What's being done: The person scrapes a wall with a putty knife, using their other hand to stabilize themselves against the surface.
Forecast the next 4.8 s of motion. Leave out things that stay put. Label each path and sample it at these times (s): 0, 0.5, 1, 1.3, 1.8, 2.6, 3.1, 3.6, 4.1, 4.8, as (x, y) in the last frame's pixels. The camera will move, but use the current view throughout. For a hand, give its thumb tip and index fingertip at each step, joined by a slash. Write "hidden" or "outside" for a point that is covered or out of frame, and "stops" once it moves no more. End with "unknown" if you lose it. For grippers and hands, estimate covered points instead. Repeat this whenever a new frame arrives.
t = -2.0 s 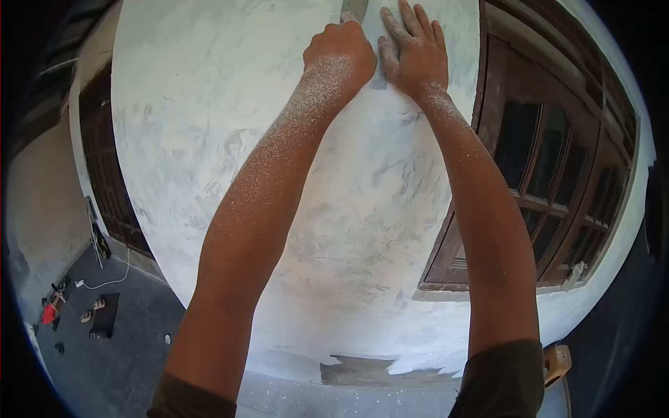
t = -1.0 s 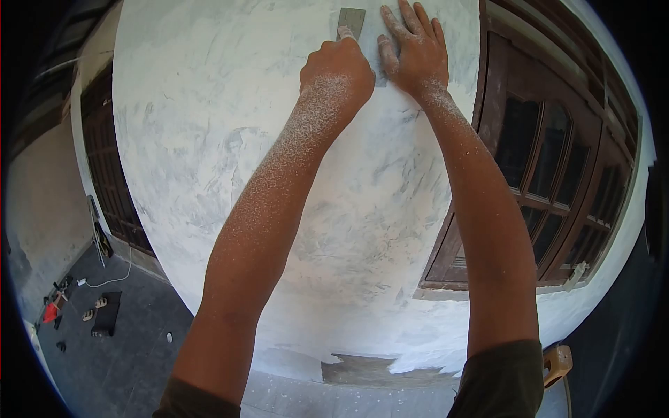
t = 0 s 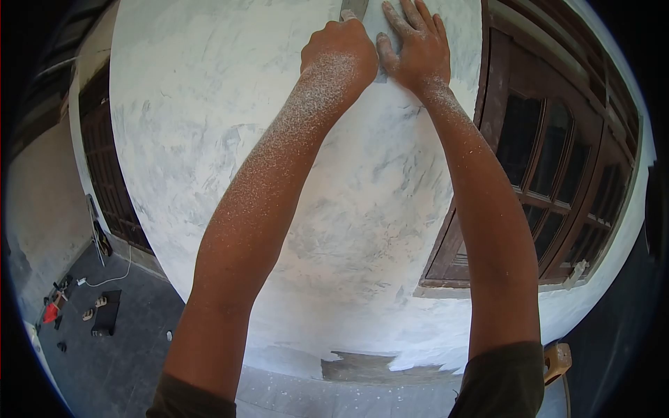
metal putty knife with dark handle: (352, 13) outside (353, 2) outside (353, 27) (352, 27) outside (353, 20) (351, 11) (351, 24)
left hand: (357, 47)/(345, 31) (359, 35)/(343, 21) (358, 41)/(344, 25) (358, 36)/(342, 22) (357, 67)/(337, 35) (359, 63)/(340, 32) (363, 35)/(346, 27) (362, 61)/(338, 24) (359, 52)/(341, 30) (358, 59)/(340, 29)

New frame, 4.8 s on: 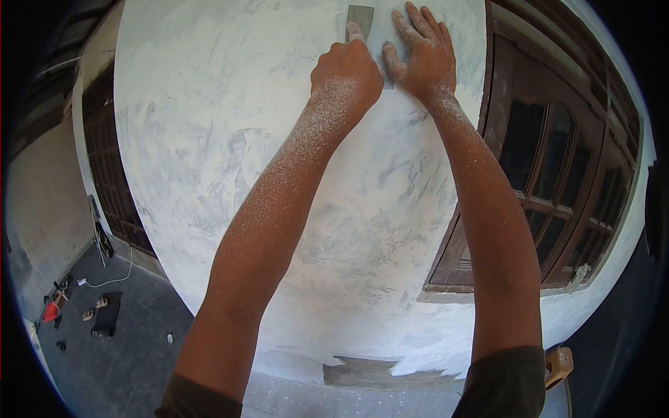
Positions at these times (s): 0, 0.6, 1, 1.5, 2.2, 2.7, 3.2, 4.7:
metal putty knife with dark handle: (358, 29) (355, 21) (357, 38) (354, 30) (354, 35) (355, 24) (358, 16) (341, 36)
left hand: (365, 64)/(346, 34) (359, 60)/(345, 26) (362, 73)/(345, 47) (359, 67)/(344, 29) (365, 72)/(345, 36) (361, 69)/(347, 37) (366, 50)/(353, 20) (341, 68)/(331, 39)
right hand: (392, 46)/(402, 12) (392, 45)/(402, 12) (392, 45)/(403, 12) (389, 45)/(403, 12) (390, 46)/(403, 13) (391, 44)/(400, 10) (394, 48)/(400, 13) (384, 62)/(387, 29)

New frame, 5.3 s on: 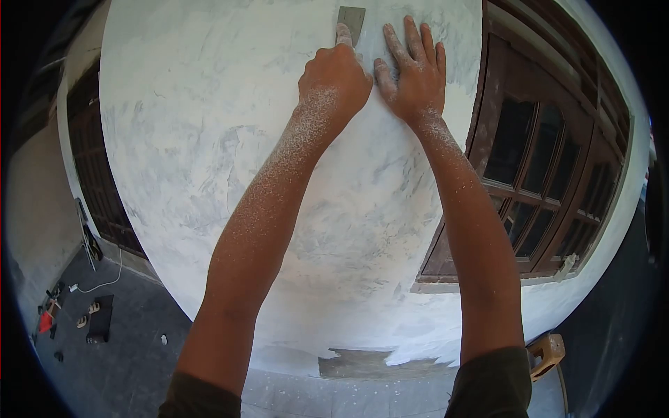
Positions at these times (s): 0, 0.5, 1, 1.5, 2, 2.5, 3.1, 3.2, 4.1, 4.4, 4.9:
metal putty knife with dark handle: (348, 31) (349, 10) (345, 2) (347, 3) (347, 23) (350, 27) outside (354, 18) (355, 28) (361, 21) (360, 23)
left hand: (358, 60)/(338, 31) (360, 47)/(336, 17) (357, 38)/(336, 13) (352, 35)/(334, 2) (353, 48)/(337, 16) (358, 64)/(338, 26) (367, 33)/outside (365, 57)/(341, 16) (361, 71)/(346, 49) (372, 65)/(346, 23) (372, 63)/(345, 20)

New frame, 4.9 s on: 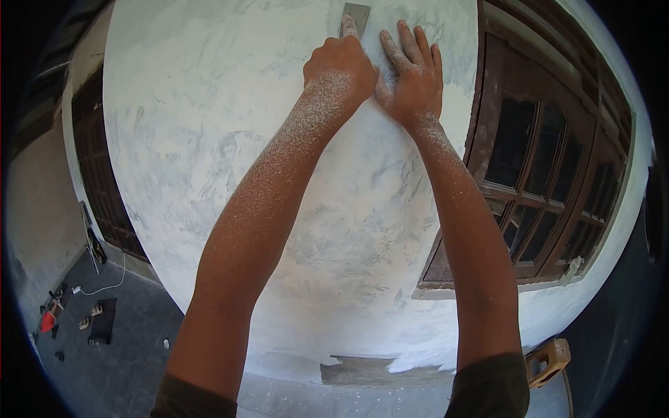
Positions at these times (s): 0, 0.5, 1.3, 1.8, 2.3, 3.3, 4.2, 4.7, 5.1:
metal putty knife with dark handle: (353, 26) (350, 11) (343, 25) (344, 4) (346, 6) (342, 101) (331, 117) (323, 119) (322, 131)
left hand: (367, 66)/(339, 24) (363, 52)/(339, 29) (354, 62)/(331, 21) (359, 45)/(334, 6) (360, 42)/(334, 7) (345, 111)/(330, 85) (303, 100)/(305, 62) stops
right hand: (376, 68)/(381, 32) (375, 69)/(380, 32) (375, 69)/(381, 35) (375, 69)/(382, 34) (374, 69)/(381, 36) (337, 135)/(352, 108) (324, 150)/(340, 124) (316, 150)/(333, 128) (314, 162)/(329, 139)

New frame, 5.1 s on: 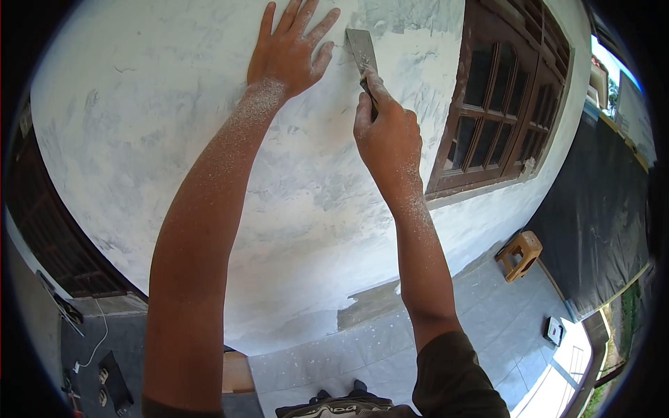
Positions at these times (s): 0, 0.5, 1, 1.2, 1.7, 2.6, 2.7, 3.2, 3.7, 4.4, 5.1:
metal putty knife with dark handle: (367, 69) (365, 56) (365, 54) (364, 49) (369, 52) (366, 47) (366, 48) (366, 58) (369, 45) (367, 45) (368, 52)
right hand: (366, 98)/(369, 77) (362, 84)/(365, 64) (364, 83)/(364, 64) (363, 80)/(361, 62) (368, 82)/(365, 63) (365, 80)/(364, 61) (365, 80)/(364, 60) (366, 87)/(363, 67) (369, 73)/(366, 55) (365, 75)/(364, 57) (366, 83)/(367, 63)

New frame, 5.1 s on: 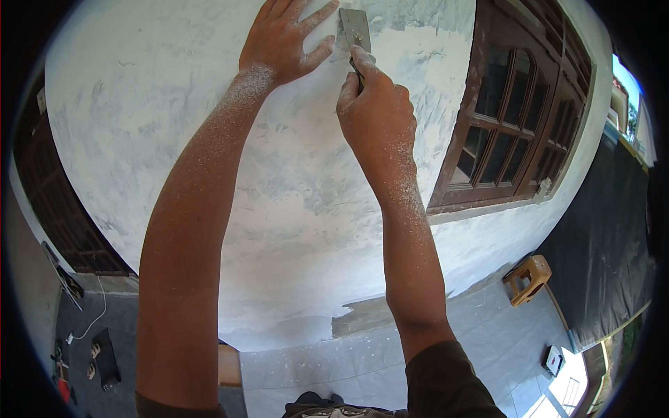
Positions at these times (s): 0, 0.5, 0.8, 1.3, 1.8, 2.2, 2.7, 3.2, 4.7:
metal putty knife with dark handle: (359, 48) (357, 44) (357, 52) (356, 41) (357, 43) (358, 37) (357, 52) (357, 34) (356, 50)
right hand: (354, 81)/(359, 61) (354, 75)/(355, 55) (352, 80)/(355, 59) (354, 75)/(357, 52) (355, 76)/(358, 54) (356, 67)/(359, 47) (354, 80)/(359, 59) (356, 67)/(360, 47) (352, 80)/(356, 58)

